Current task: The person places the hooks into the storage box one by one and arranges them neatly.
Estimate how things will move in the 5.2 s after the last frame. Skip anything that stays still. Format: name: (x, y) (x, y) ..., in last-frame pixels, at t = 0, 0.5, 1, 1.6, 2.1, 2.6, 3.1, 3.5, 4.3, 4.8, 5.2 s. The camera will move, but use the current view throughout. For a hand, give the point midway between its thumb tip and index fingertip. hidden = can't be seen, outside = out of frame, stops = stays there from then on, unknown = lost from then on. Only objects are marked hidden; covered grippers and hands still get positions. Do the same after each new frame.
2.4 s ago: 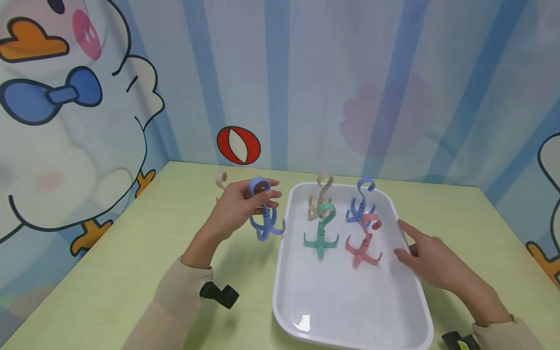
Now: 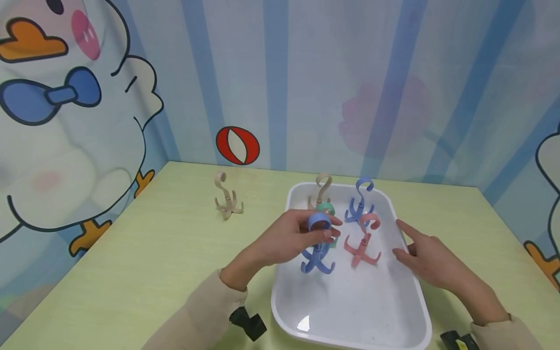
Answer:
blue plastic four-prong hook: (318, 247) (328, 257) (337, 262) (353, 271) (363, 279) (375, 280) (377, 287) (381, 291) (377, 290) stops
left hand: (331, 227) (341, 236) (350, 241) (367, 253) (377, 260) (389, 261) (390, 267) (391, 271) (387, 268) (378, 257) (359, 242)

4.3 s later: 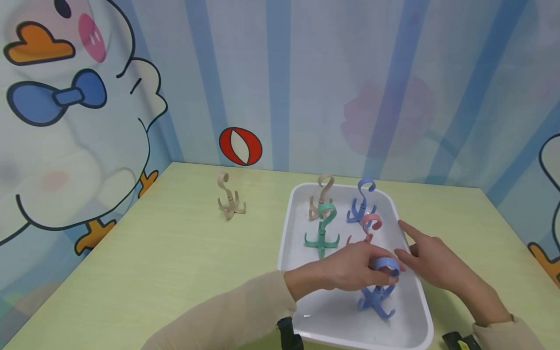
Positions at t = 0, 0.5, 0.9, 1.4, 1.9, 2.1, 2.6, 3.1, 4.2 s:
left hand: (389, 268) (380, 258) (361, 242) (331, 218) (303, 195) (291, 187) (263, 176) (248, 171) (226, 168)

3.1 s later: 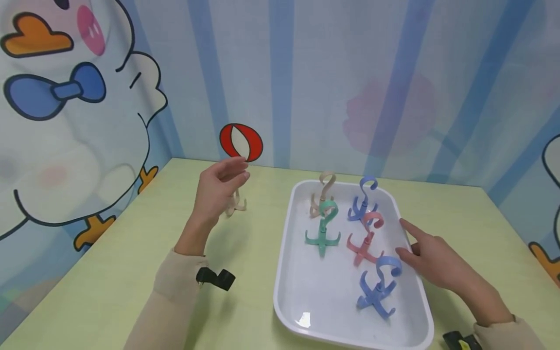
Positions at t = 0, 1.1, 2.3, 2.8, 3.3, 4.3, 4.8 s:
left hand: (249, 168) (227, 165) (235, 179) (240, 183) (237, 178) (244, 170) (247, 171)

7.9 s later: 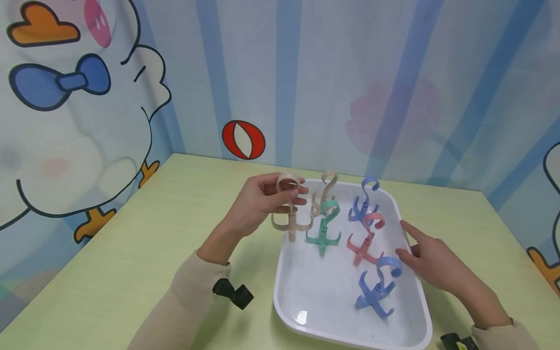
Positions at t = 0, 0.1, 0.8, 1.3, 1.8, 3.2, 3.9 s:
beige plastic four-prong hook: (291, 211) (294, 213) (304, 223) (313, 234) (320, 249) (321, 268) hidden
left hand: (298, 189) (301, 192) (312, 201) (320, 212) (330, 225) (331, 245) unknown

